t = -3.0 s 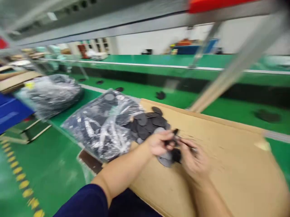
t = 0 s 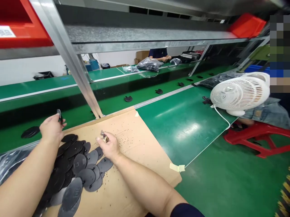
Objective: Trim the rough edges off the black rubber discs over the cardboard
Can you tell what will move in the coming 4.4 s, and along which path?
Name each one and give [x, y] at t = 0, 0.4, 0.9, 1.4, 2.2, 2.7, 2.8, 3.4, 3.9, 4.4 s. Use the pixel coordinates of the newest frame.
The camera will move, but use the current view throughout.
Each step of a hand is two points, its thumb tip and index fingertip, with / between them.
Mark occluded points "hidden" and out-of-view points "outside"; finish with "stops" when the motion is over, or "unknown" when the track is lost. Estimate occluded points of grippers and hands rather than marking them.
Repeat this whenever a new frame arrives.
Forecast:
small metal cutters with cream handles: [104, 137] [102, 144] [98, 155] [101, 148] [88, 156] [89, 156] [89, 156] [91, 158] [92, 156] [97, 151]
bunch of black rubber discs: [60, 117] [74, 161] [72, 173] [76, 158] [70, 163] [70, 163] [69, 164] [65, 159] [65, 158] [63, 157]
left hand: [60, 118]/[60, 117] [74, 153]/[79, 150] [80, 165]/[82, 164] [75, 161]/[84, 154] [73, 156]/[73, 157] [74, 155]/[72, 158] [73, 156]/[72, 158] [70, 155]/[70, 157] [71, 155]/[71, 157] [68, 156]/[67, 156]
right hand: [98, 138]/[101, 135] [91, 151]/[96, 139] [87, 162]/[88, 155] [88, 153]/[94, 150] [86, 160]/[86, 151] [90, 158]/[86, 152] [92, 157]/[87, 153] [89, 162]/[82, 158] [92, 157]/[87, 151] [92, 155]/[88, 151]

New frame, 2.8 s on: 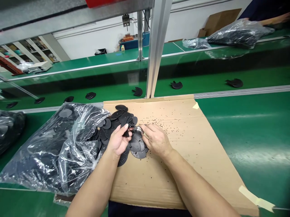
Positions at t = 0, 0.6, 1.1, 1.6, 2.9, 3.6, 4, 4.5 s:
small metal cutters with cream handles: [140, 131] [142, 134] [142, 132] [148, 130] [137, 137] [146, 130] [156, 123] [150, 130]
bunch of black rubber discs: [127, 130] [126, 125] [126, 125] [124, 123] [130, 135] [124, 122] [121, 123] [133, 129]
single black rubber disc: hidden hidden hidden hidden hidden hidden [148, 125] [143, 134]
left hand: [130, 125]/[127, 126] [130, 124]/[126, 125] [130, 124]/[126, 125] [128, 124]/[124, 124] [132, 128]/[133, 125] [124, 124]/[121, 121] [124, 124]/[123, 122] [138, 132]/[134, 125]
right hand: [143, 133]/[138, 127] [140, 136]/[135, 130] [143, 133]/[139, 126] [144, 131]/[140, 126] [143, 143]/[136, 138] [146, 133]/[141, 127] [150, 125]/[150, 120] [146, 133]/[145, 128]

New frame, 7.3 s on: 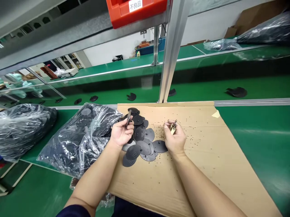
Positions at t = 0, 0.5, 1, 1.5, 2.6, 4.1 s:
small metal cutters with cream handles: [173, 128] [173, 128] [169, 128] [170, 126] [149, 137] [151, 136]
bunch of black rubber discs: [129, 119] [126, 113] [115, 99] [111, 101] stops
bunch of black rubber discs: [131, 96] [131, 96] [131, 96] [134, 91] [129, 131] [134, 129]
single black rubber disc: [129, 119] [125, 113] hidden hidden hidden hidden
left hand: [129, 120]/[131, 117] [124, 112]/[123, 110] [126, 97]/[120, 94] [133, 95]/[130, 89] [136, 129]/[135, 123] [138, 129]/[135, 122]
right hand: [166, 125]/[168, 121] [165, 125]/[168, 121] [162, 125]/[166, 121] [161, 125]/[166, 119] [149, 140]/[148, 131] [153, 137]/[148, 130]

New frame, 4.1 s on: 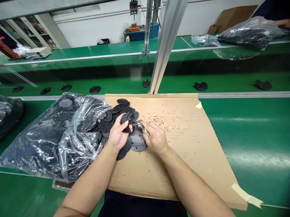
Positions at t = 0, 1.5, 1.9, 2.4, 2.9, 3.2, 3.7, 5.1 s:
small metal cutters with cream handles: [143, 128] [139, 134] [138, 135] [148, 102] [126, 85] [123, 101] [123, 96] [149, 124]
bunch of black rubber discs: [127, 122] [130, 129] [132, 131] [131, 122] [116, 119] [123, 124] [127, 122] [132, 124]
single black rubber disc: [123, 102] [123, 102] [123, 102] [123, 102] [123, 102] [121, 102] [121, 105] [139, 125]
left hand: [129, 121]/[125, 113] [133, 123]/[134, 118] [134, 123]/[135, 120] [128, 118]/[127, 115] [121, 119]/[125, 118] [126, 127]/[132, 124] [130, 124]/[132, 121] [137, 125]/[136, 120]
right hand: [145, 129]/[140, 122] [143, 138]/[135, 129] [146, 138]/[137, 132] [145, 106]/[143, 101] [126, 92]/[125, 91] [122, 105]/[123, 102] [127, 99]/[126, 97] [142, 123]/[143, 125]

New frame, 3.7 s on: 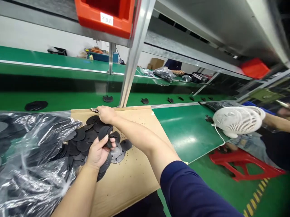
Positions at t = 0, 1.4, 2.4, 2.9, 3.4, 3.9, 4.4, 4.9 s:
small metal cutters with cream handles: [95, 110] [125, 132] hidden hidden [121, 138] [124, 140] [133, 125] [129, 126]
bunch of black rubber discs: [106, 135] [115, 134] [108, 142] [106, 140] [106, 147] [116, 138] [98, 115] [84, 102]
bunch of black rubber discs: [107, 98] [107, 98] [107, 98] [107, 98] [107, 98] [107, 98] [107, 98] [98, 97]
single black rubber disc: [93, 120] [116, 136] [119, 141] [117, 140] [114, 139] [112, 139] [93, 116] hidden
left hand: [109, 135]/[109, 133] [116, 135]/[113, 132] [116, 138]/[113, 134] [116, 136]/[115, 135] [111, 138]/[115, 137] [112, 136]/[113, 132] [95, 116]/[92, 112] [97, 100]/[92, 96]
right hand: [100, 113]/[98, 111] [119, 133]/[119, 134] unknown

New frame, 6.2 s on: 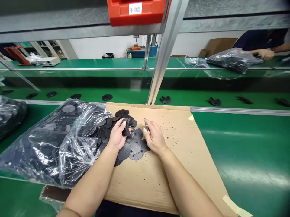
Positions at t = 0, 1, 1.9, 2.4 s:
small metal cutters with cream handles: [147, 127] [138, 132] stops
left hand: [127, 122]/[125, 119] [130, 126]/[128, 121] [131, 127]/[127, 120] [127, 123]/[127, 121]
right hand: [144, 129]/[143, 120] [138, 134]/[137, 128] stops

